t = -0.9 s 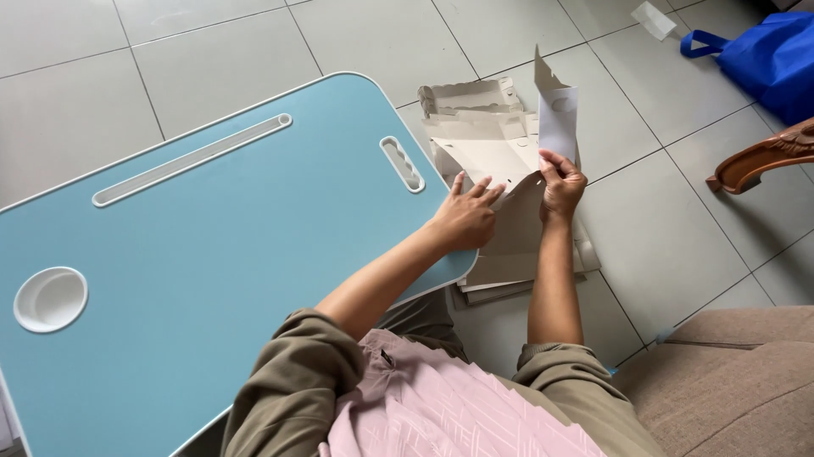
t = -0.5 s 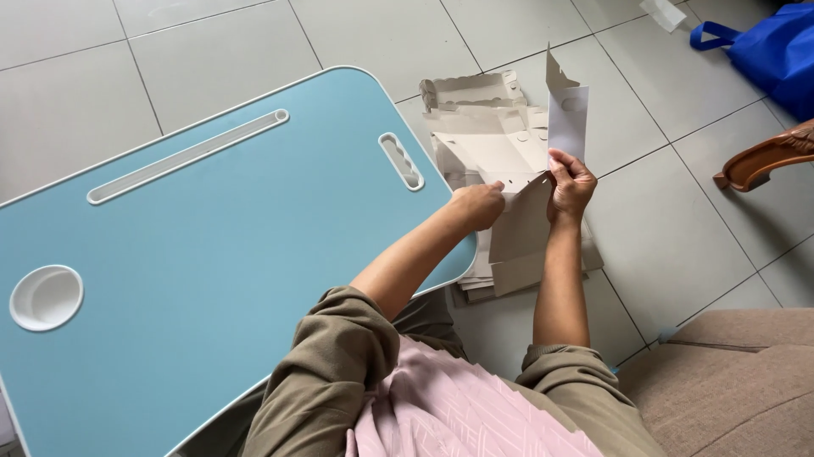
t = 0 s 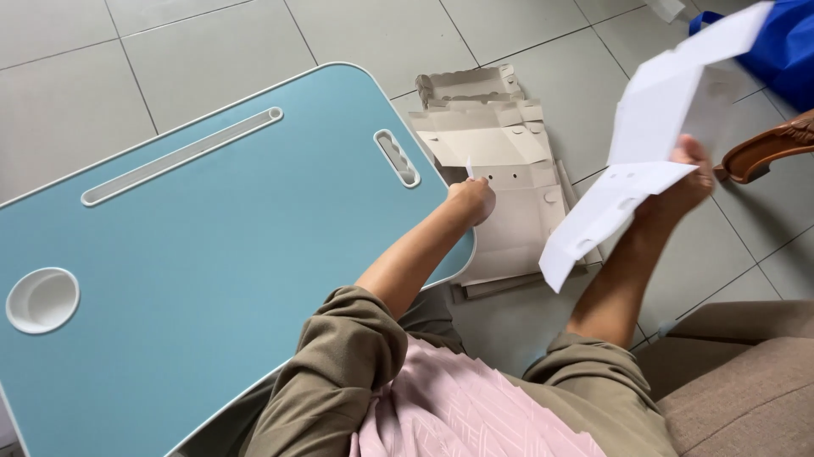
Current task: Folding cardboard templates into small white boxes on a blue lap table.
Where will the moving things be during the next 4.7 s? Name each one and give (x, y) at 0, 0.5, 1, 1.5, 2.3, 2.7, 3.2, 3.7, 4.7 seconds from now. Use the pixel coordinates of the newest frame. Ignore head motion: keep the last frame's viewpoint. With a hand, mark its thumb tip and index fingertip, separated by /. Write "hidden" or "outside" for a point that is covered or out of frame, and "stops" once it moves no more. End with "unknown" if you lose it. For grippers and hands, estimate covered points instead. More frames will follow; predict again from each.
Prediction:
cardboard box template, white on one side: (642, 159) (492, 159) (257, 211) (258, 223) (239, 242) (244, 232) (250, 229) (250, 224) (241, 234)
cardboard box template, white on one side: (499, 184) (462, 200) stops
left hand: (470, 215)/(484, 200) (395, 158)/(407, 138) (165, 201)/(176, 185) (213, 253)/(179, 207) (268, 381)/(262, 344) (249, 333)/(250, 299) (310, 353)/(304, 306) (321, 338)/(307, 295) (291, 343)/(292, 307)
right hand: (669, 149)/(684, 137) (472, 132)/(455, 112) (226, 287)/(176, 257) (353, 310)/(332, 252) (365, 321)/(346, 310) (357, 264)/(342, 258) (430, 124)/(418, 186) (316, 310)/(296, 275) (388, 219)/(424, 241)

